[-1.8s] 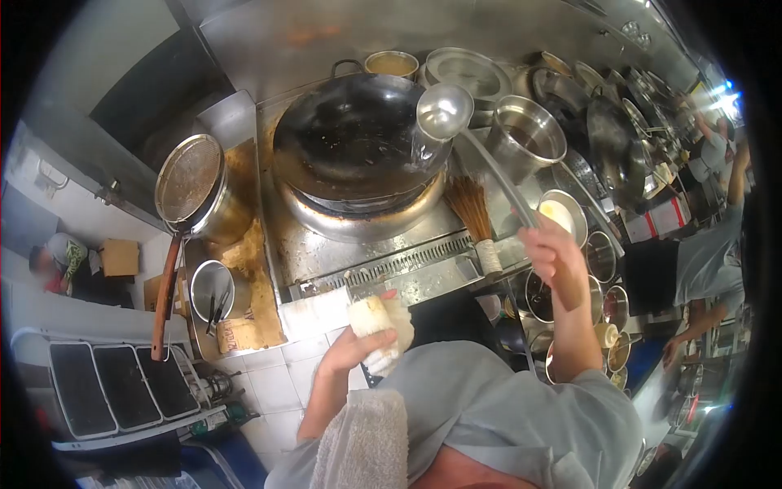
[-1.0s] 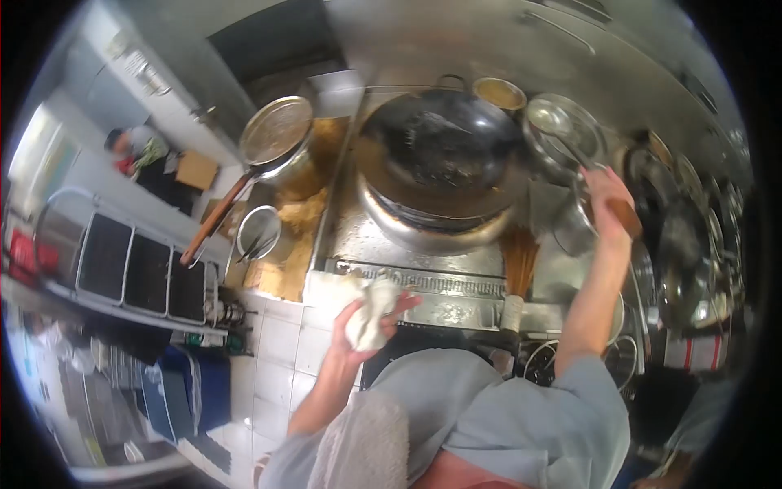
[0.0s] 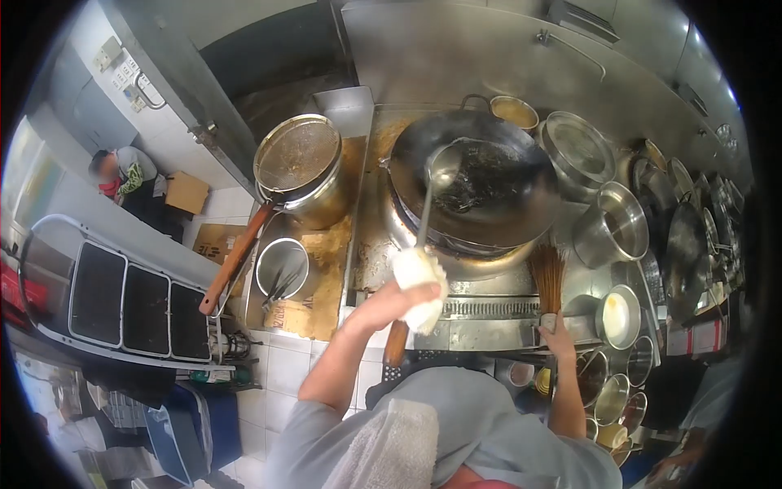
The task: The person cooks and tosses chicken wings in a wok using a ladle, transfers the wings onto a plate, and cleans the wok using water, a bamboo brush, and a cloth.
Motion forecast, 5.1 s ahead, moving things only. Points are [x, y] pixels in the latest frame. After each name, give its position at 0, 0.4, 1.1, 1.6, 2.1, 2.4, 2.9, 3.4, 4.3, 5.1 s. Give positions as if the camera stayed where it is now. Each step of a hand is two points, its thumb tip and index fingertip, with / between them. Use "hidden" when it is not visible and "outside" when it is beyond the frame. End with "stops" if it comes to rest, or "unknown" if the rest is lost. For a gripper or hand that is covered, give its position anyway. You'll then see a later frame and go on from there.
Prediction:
steel ladle with wooden grip: [444, 166] [473, 190] [459, 177] [459, 158] [344, 232] [376, 257] stops
white cloth: [420, 287] [441, 260] [431, 287] [406, 317] [360, 390] [373, 381] [372, 360] [474, 271] [416, 229] [425, 267]
bamboo wok brush: [549, 281] [590, 226] [551, 135] [563, 132] [482, 201] [475, 213] [476, 157] [532, 223] [560, 286] [556, 211]
large black wok: [472, 177] [472, 177] [472, 177] [472, 177] [472, 177] [472, 177] [472, 177] [472, 177] [464, 170] [450, 151]
left hand: [432, 285]/[438, 277] [432, 244]/[465, 250] [440, 300]/[442, 284] [401, 325]/[411, 298] [366, 396]/[359, 376] [382, 389]/[374, 370] [376, 355]/[369, 339] [461, 251]/[485, 255] [429, 231]/[430, 225] [437, 272]/[424, 254]
right hand: [544, 328]/[562, 309] [592, 285]/[596, 255] [577, 167]/[571, 138] [579, 184]/[578, 161] [516, 203]/[501, 180] [518, 227]/[503, 204] [499, 177]/[499, 157] [576, 238]/[560, 212] [575, 333]/[578, 316] [575, 289]/[591, 258]

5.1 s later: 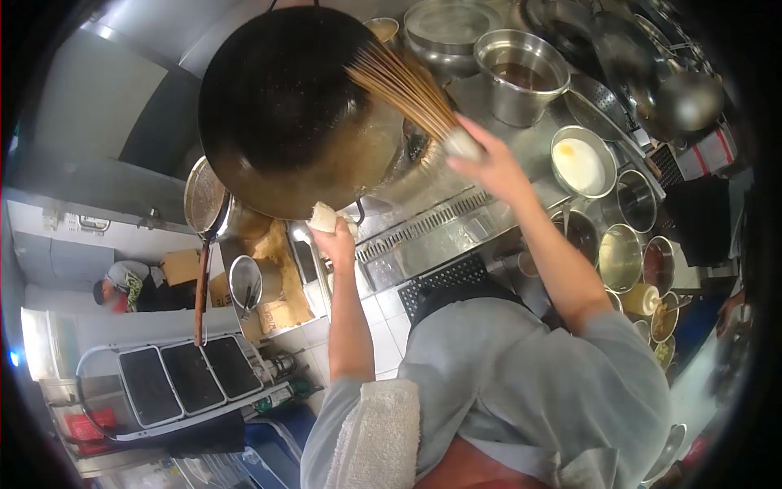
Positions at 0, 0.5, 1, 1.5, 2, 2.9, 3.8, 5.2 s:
white cloth: [328, 220] [345, 229] [335, 189] [375, 294] [187, 354] [220, 308] [250, 137] [217, 328]
bamboo wok brush: [413, 98] [389, 69] [481, 168] stops
large black wok: [301, 114] [324, 113] [341, 115] [334, 120] stops
mesh skimmer with wooden handle: [205, 198] [205, 198] [205, 198] [205, 198] [205, 198] [200, 119] [349, 33] [245, 26]
steel mesh strainer with wire handle: hidden hidden hidden hidden hidden [178, 221] [265, 104] [164, 214]
left hand: [339, 218]/[321, 210] [354, 225]/[335, 224] [344, 183]/[347, 179] [364, 270]/[366, 254] [186, 351]/[186, 343] [214, 302]/[217, 291] [240, 147]/[237, 139] [210, 325]/[210, 315]
right hand: [451, 162]/[459, 119] [454, 120]/[431, 93] [497, 203]/[503, 179] [232, 299]/[230, 291] [212, 316]/[223, 322] [259, 244]/[259, 230] [439, 194]/[434, 167] [327, 35]/[320, 24]

